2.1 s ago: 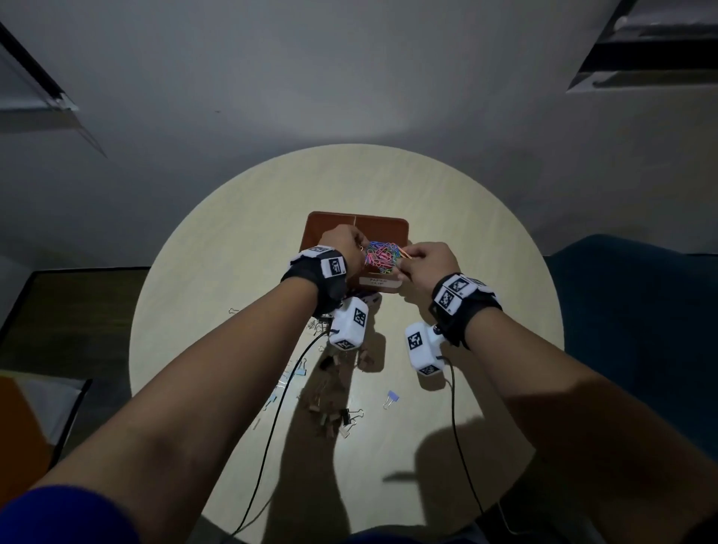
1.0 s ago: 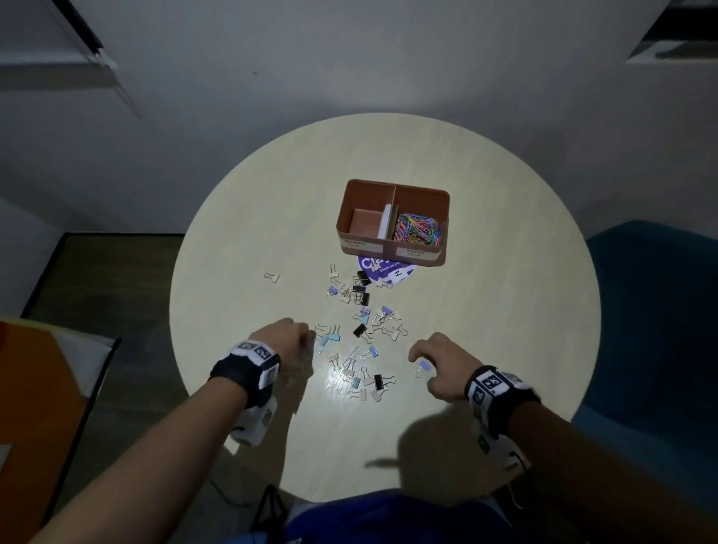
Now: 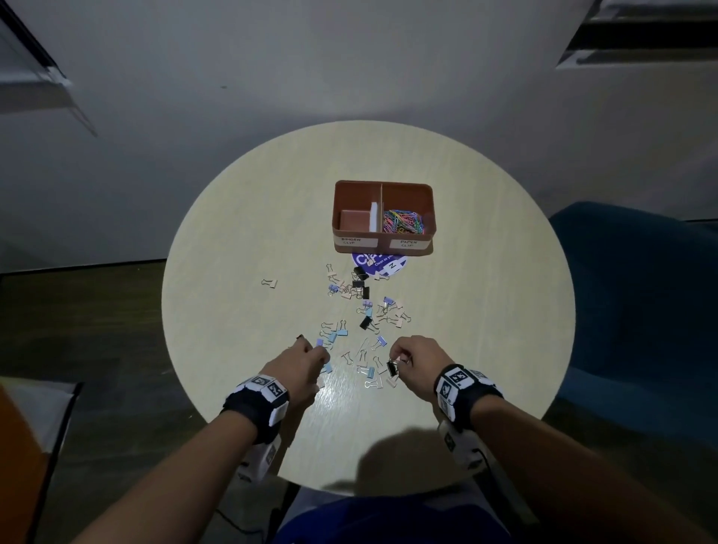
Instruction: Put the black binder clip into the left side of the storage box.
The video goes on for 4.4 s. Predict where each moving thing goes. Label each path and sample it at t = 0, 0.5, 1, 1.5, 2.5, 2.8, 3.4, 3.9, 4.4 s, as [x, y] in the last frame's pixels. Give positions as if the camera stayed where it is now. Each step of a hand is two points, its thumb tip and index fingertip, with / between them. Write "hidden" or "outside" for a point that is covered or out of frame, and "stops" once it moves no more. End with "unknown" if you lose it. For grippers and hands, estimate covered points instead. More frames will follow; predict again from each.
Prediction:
left hand: [314, 383]/[324, 360] [325, 382]/[328, 364] [324, 364]/[328, 362] [319, 374]/[329, 367] [308, 394]/[325, 374] [304, 387]/[312, 385] [293, 383]/[306, 381] [289, 388]/[297, 381] [304, 405]/[313, 396]

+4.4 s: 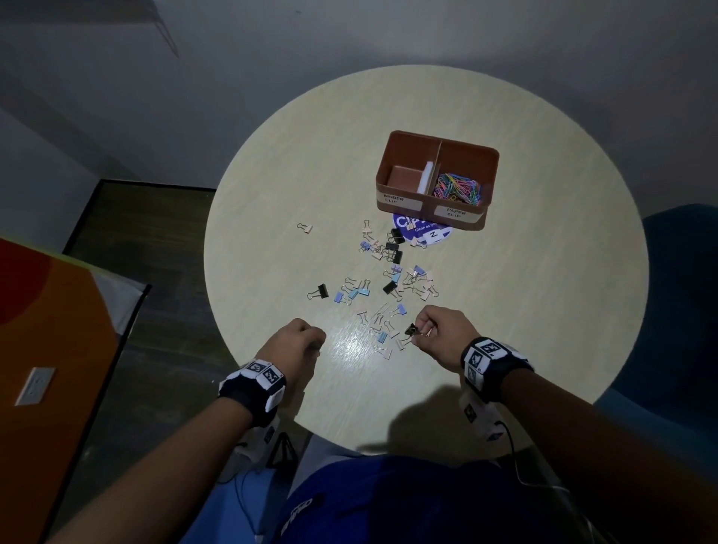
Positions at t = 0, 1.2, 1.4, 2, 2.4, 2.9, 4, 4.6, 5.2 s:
black binder clip: [412, 330] [398, 174] stops
purple binder clip: [420, 270] [420, 270] [420, 270] [426, 271] [434, 279] [432, 285] hidden hidden hidden
left hand: [311, 350]/[321, 344] [380, 175]/[380, 181] [361, 233]/[366, 232] [360, 249]/[366, 249] [359, 247]/[367, 246] [354, 246]/[359, 246] [352, 193]/[359, 190] [364, 252]/[369, 253] [370, 256]/[374, 254]
right hand: [416, 340]/[419, 332] [440, 200]/[431, 202] [432, 270]/[422, 258] [428, 272]/[423, 271] [433, 282]/[428, 282] [424, 287]/[424, 277] [416, 176]/[414, 176] [451, 316]/[446, 306] [434, 295]/[434, 286]

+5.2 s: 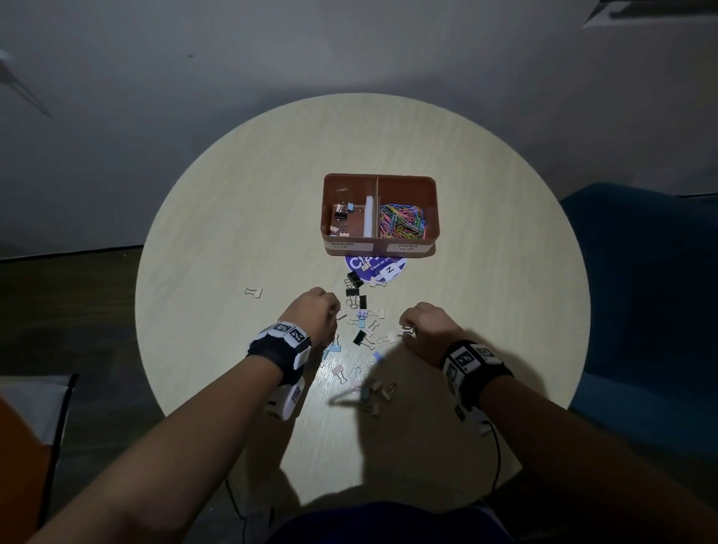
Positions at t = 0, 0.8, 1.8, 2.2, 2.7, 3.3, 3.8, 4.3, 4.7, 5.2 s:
black binder clip: [290, 360] [290, 360] [290, 360] [290, 360] [290, 360] [290, 360] [290, 360] [290, 358] [294, 361] [283, 345]
pale silver binder clips: [405, 332] [392, 332] [390, 301] [387, 309] [383, 272] [359, 230] stops
left hand: [333, 310]/[336, 305] [320, 315]/[321, 306] [327, 321]/[326, 309] [327, 317]/[333, 309] [343, 271]/[336, 267] [311, 229]/[317, 227] [256, 308]/[267, 303] [281, 350]/[292, 345] [289, 366]/[297, 357] [282, 351]/[290, 341]
right hand: [407, 335]/[404, 324] [392, 338]/[391, 332] [391, 304]/[392, 300] [387, 312]/[388, 308] [378, 276]/[381, 273] [373, 227]/[364, 227] [358, 291]/[344, 284] [356, 290]/[353, 288] [367, 290]/[366, 289] [355, 300]/[344, 290]

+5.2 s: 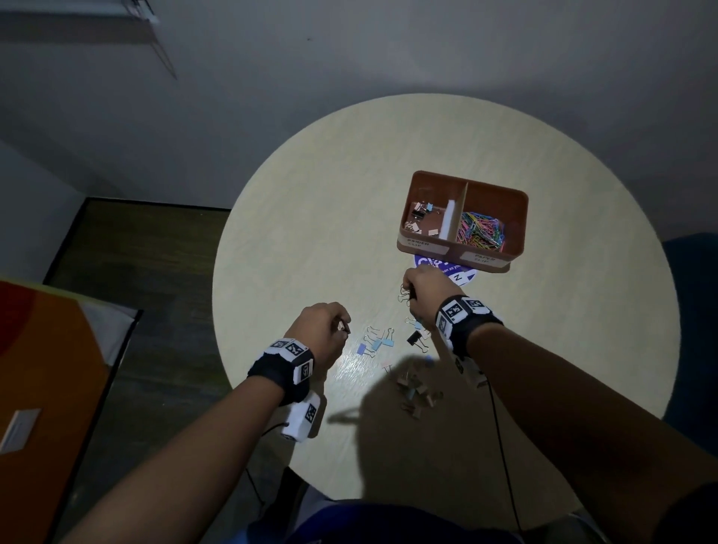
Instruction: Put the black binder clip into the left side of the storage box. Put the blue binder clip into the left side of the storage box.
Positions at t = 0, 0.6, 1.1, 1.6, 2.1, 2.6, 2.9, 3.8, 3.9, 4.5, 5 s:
black binder clip: [341, 326] [347, 312] [404, 217] hidden hidden hidden hidden hidden hidden hidden hidden
bunch of black binder clips: [411, 293] [411, 293] [432, 266] [448, 207] [431, 227] stops
left hand: [340, 332]/[348, 324] [350, 317]/[355, 312] [406, 227]/[410, 217] [403, 214]/[412, 209] [388, 298]/[402, 292] [408, 316]/[425, 313] [399, 323]/[410, 320] [387, 328]/[392, 329] [385, 326]/[391, 327] [388, 321]/[395, 320] [416, 264]/[415, 268]
right hand: [418, 299]/[409, 287] [415, 302]/[411, 288] [428, 277]/[427, 264] [440, 217]/[446, 185] [451, 281]/[441, 277] [443, 289]/[434, 272] [443, 284]/[438, 278] [451, 290]/[444, 279] [454, 289]/[446, 276] [455, 295]/[446, 281] [458, 306]/[454, 296]

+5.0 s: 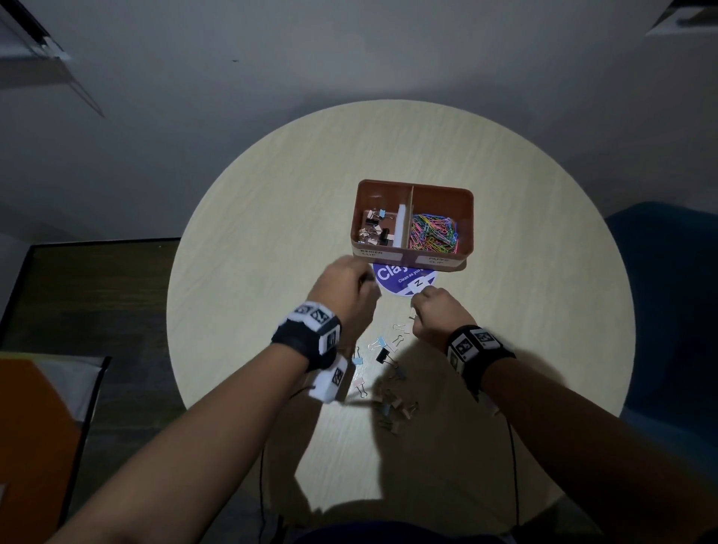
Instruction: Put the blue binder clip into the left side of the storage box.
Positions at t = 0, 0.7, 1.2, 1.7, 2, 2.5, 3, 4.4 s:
light blue binder clip: [358, 360] [358, 360] [358, 360] [357, 355] [346, 343] [357, 249] [359, 237] hidden
left hand: [370, 280]/[370, 284] [338, 284]/[345, 287] [353, 359]/[358, 341] [349, 352]/[358, 351] [338, 346]/[348, 345] [357, 256]/[359, 253] [351, 238]/[356, 238] [333, 366]/[337, 360]
right hand: [421, 313]/[417, 303] [393, 238]/[386, 231] [414, 338]/[400, 331] [396, 354]/[389, 335] [401, 354]/[396, 341] [403, 293]/[403, 293] [395, 230]/[392, 224] [403, 354]/[395, 340]

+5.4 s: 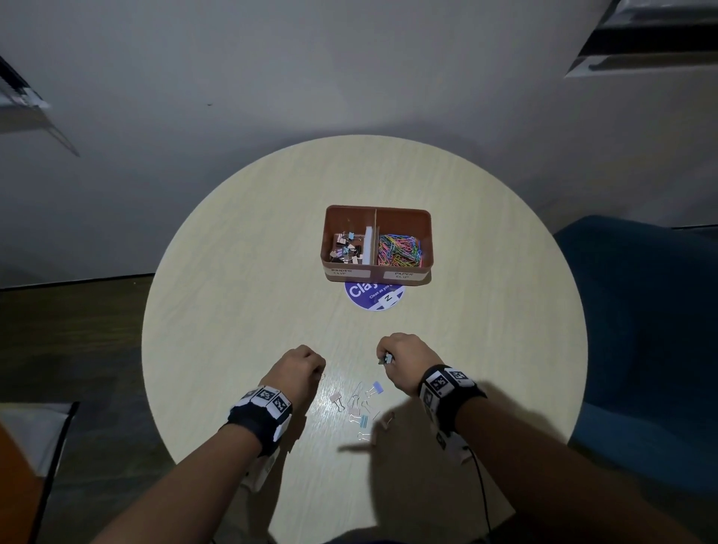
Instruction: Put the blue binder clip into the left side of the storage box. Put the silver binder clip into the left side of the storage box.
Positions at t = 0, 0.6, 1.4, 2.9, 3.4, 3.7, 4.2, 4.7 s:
black binder clip: [386, 359] [360, 241] hidden hidden hidden hidden hidden hidden
blue binder clip: [378, 387] [378, 387] [378, 387] [386, 410] [392, 392] [380, 302] hidden hidden
left hand: [308, 375]/[317, 377] [316, 313]/[320, 311] [334, 356]/[345, 356] [346, 416]/[352, 414] [335, 392]/[340, 395] [326, 310]/[327, 310] [331, 302]/[335, 302] [357, 435]/[358, 412]
right hand: [395, 359]/[381, 357] [360, 245]/[352, 235] [388, 384]/[367, 376] [400, 425]/[388, 420] [400, 398]/[387, 397] [379, 305]/[372, 299] [365, 308]/[366, 306] [375, 444]/[363, 418]

